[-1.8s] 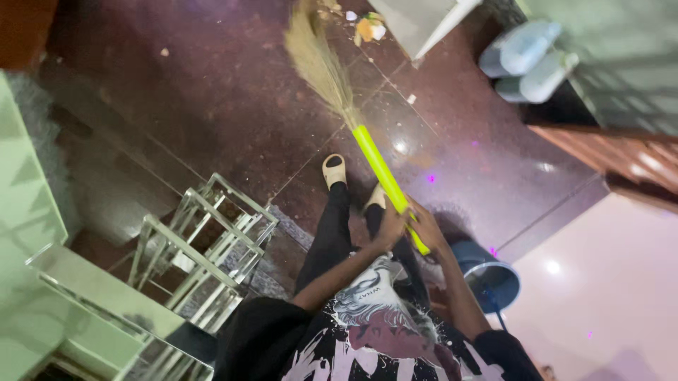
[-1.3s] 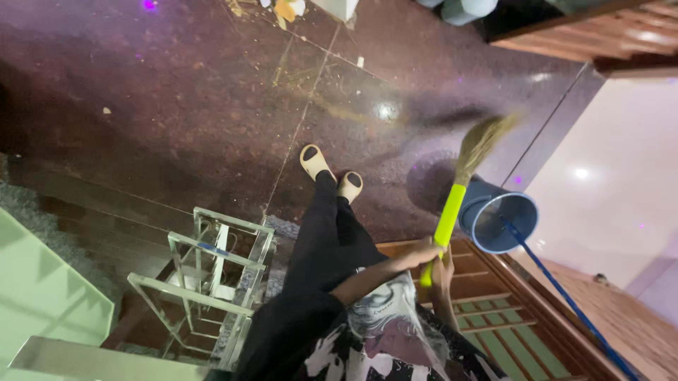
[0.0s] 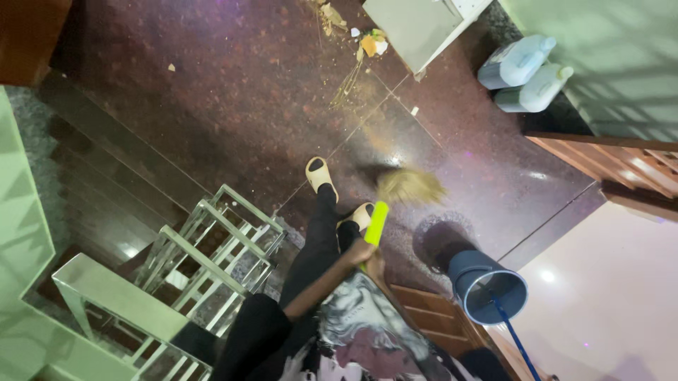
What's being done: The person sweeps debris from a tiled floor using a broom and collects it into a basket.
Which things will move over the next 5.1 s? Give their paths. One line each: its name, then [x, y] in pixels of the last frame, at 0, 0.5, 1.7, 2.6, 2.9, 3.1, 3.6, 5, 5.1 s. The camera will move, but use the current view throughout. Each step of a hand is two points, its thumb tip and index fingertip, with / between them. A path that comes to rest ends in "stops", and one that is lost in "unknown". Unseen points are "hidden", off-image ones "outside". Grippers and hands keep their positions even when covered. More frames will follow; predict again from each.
grass broom with neon green handle: [382, 206] [323, 92] [332, 66] [323, 98] [322, 81] [312, 128] [395, 95] [317, 33] [321, 17]
pile of paper scraps, peels and leaves: [358, 37] [343, 5] outside outside outside outside stops
left hand: [387, 240]/[390, 247] [325, 151]/[328, 153] [339, 138]/[341, 131] [332, 157]/[333, 150] [366, 178]/[359, 160] [377, 182]/[369, 177] [447, 136]/[451, 145] [350, 73]/[356, 88] [355, 82]/[356, 92]
right hand: [366, 230]/[368, 219] [319, 160]/[331, 143] [337, 144]/[344, 123] [330, 165]/[329, 154] [356, 187]/[357, 159] [383, 214]/[378, 185] [442, 157]/[442, 138] [343, 92]/[348, 76] [345, 90]/[350, 74]

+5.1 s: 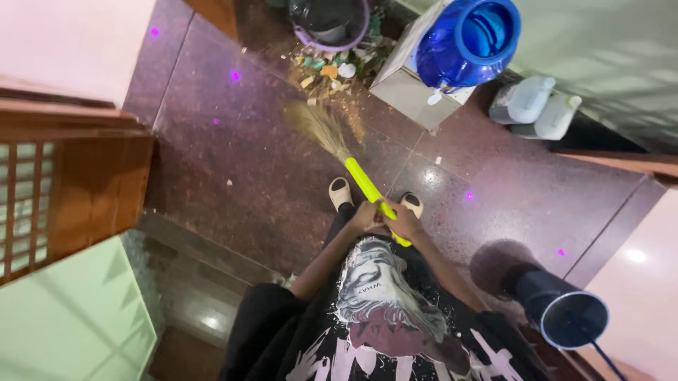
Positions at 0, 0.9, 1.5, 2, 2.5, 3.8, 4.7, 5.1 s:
grass broom with neon green handle: [351, 163] [396, 154] [476, 239] [385, 159] [359, 128] [308, 92] [308, 85] [308, 82]
grey dustbin with black lid: [326, 15] [326, 15] [326, 15] [326, 15] [326, 15] outside outside [326, 5]
pile of paper scraps, peels and leaves: [328, 73] [372, 70] [410, 91] [394, 84] [334, 38] [340, 21] stops
left hand: [388, 201]/[391, 204] [430, 202]/[429, 203] [474, 288]/[467, 293] [393, 198]/[389, 204] [350, 174]/[343, 185] [345, 27]/[359, 20] outside outside
right hand: [384, 216]/[383, 199] [436, 222]/[433, 204] [456, 302]/[469, 286] [373, 218]/[388, 203] [337, 188]/[356, 168] [252, 114]/[280, 122] [259, 104]/[284, 113] [262, 100]/[288, 109]

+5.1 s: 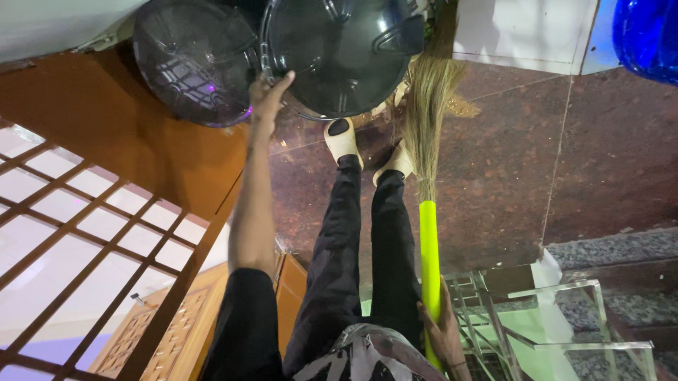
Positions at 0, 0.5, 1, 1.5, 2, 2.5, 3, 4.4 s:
grass broom with neon green handle: [427, 204] [428, 205] [420, 209] [422, 210] [420, 209] [422, 208] [432, 209] [494, 187]
grey dustbin with black lid: [339, 51] [369, 53] [348, 69] [369, 67] [364, 66] [333, 71] [342, 83] [338, 84]
left hand: [292, 75]/[279, 79] [354, 84]/[303, 56] [334, 89]/[280, 69] [335, 90]/[320, 67] [386, 94]/[373, 59] [426, 96]/[417, 81] [472, 125]/[430, 84] [315, 82]/[284, 71]
right hand: [419, 306]/[444, 276] [420, 307]/[443, 281] [421, 309]/[442, 280] [424, 310]/[444, 281] [426, 307]/[444, 280] [425, 307]/[443, 278] [432, 300]/[452, 282] [494, 273]/[519, 244]

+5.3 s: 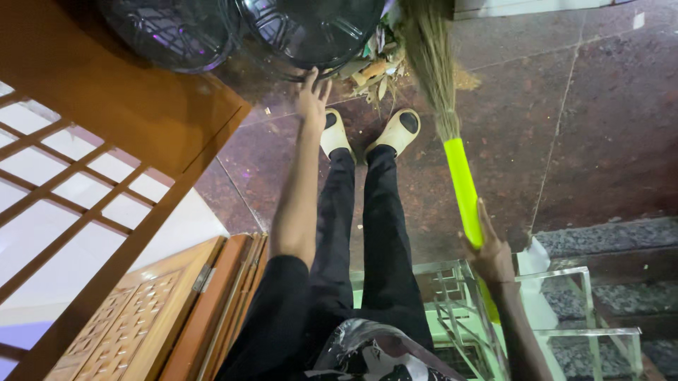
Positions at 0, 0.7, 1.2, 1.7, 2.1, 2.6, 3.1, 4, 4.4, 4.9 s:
grass broom with neon green handle: [452, 143] [481, 145] [533, 192] [480, 76] [503, 158] [484, 121] [485, 132] [494, 75] [529, 106] [451, 99]
grey dustbin with black lid: [310, 26] [302, 60] [275, 102] [268, 120] [272, 132] [273, 150] [300, 144] [292, 158] [298, 162] [313, 160]
pile of paper scraps, peels and leaves: [376, 66] [376, 66] [376, 66] [376, 66] [376, 66] [376, 66] [376, 66] [376, 66] [376, 66] [361, 67]
left hand: [314, 74]/[304, 67] [315, 115]/[313, 113] [308, 158]/[297, 152] [299, 167]/[296, 162] [305, 179]/[296, 174] [307, 201]/[298, 193] [326, 205]/[319, 202] [316, 219]/[305, 207] [317, 222]/[307, 209] [318, 226]/[311, 211]
right hand: [461, 235]/[484, 198] [481, 244]/[509, 213] [579, 298]/[592, 260] [545, 163]/[542, 122] [554, 262]/[562, 222] [547, 211]/[552, 169] [530, 229]/[543, 188] [547, 167]/[554, 128] [617, 204]/[603, 166] [574, 153]/[532, 125]

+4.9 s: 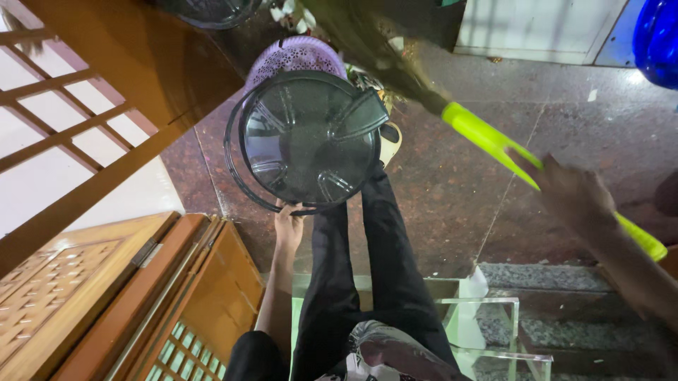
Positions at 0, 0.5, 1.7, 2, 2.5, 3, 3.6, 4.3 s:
grass broom with neon green handle: [450, 111] [453, 58] [461, 167] [441, 168] [437, 195] [447, 305] [443, 257] [397, 221]
grey dustbin with black lid: [309, 139] [310, 135] [391, 10] [400, 0] outside outside outside hidden
purple perforated plastic basket: [297, 61] [297, 61] [297, 61] [297, 61] [297, 61] [297, 61] [297, 61] [308, 105]
pile of paper scraps, peels and leaves: [366, 69] [369, 88] stops
left hand: [296, 208]/[292, 193] [302, 202]/[300, 194] [367, 28]/[366, 25] [382, 24]/[383, 26] [394, 18]/[396, 16] [373, 31]/[376, 29] [341, 182]/[339, 180] [310, 150]/[305, 148]
right hand: [542, 179]/[514, 147] [512, 154]/[505, 106] [450, 254]/[478, 226] [444, 252]/[467, 221] [433, 284]/[454, 256] [396, 349]/[419, 345] [395, 315]/[429, 305] [388, 300]/[409, 275]

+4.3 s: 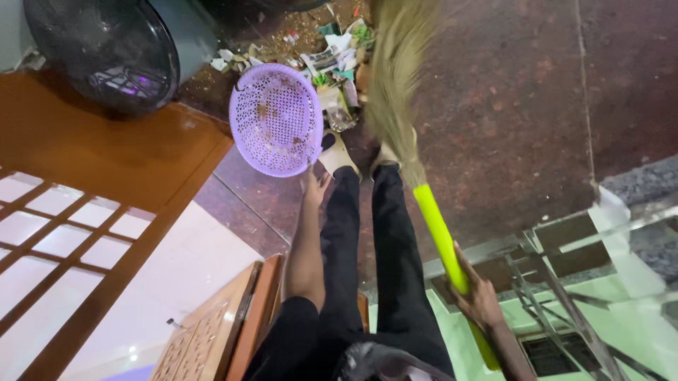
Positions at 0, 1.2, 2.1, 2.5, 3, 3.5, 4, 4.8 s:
grass broom with neon green handle: [422, 189] [443, 232] [358, 193] [337, 210] [359, 226] [399, 204] [419, 198] [413, 54]
purple perforated plastic basket: [276, 120] [273, 149] [302, 218] [306, 225] [304, 238] [295, 253] [315, 227] [328, 153]
pile of paper scraps, peels and leaves: [337, 69] [340, 62] [330, 74] [320, 87] [323, 85] [330, 82] [325, 80] [325, 80]
left hand: [308, 159]/[307, 158] [293, 200]/[297, 193] [321, 262]/[324, 256] [321, 265]/[324, 259] [317, 279]/[323, 275] [301, 298]/[305, 295] [292, 265]/[298, 274] [300, 165]/[290, 172]
right hand: [449, 283]/[463, 245] [499, 311]/[504, 274] [414, 282]/[416, 238] [404, 288]/[399, 247] [432, 294]/[420, 252] [471, 278]/[460, 237] [507, 267]/[503, 225] [468, 111]/[478, 81]

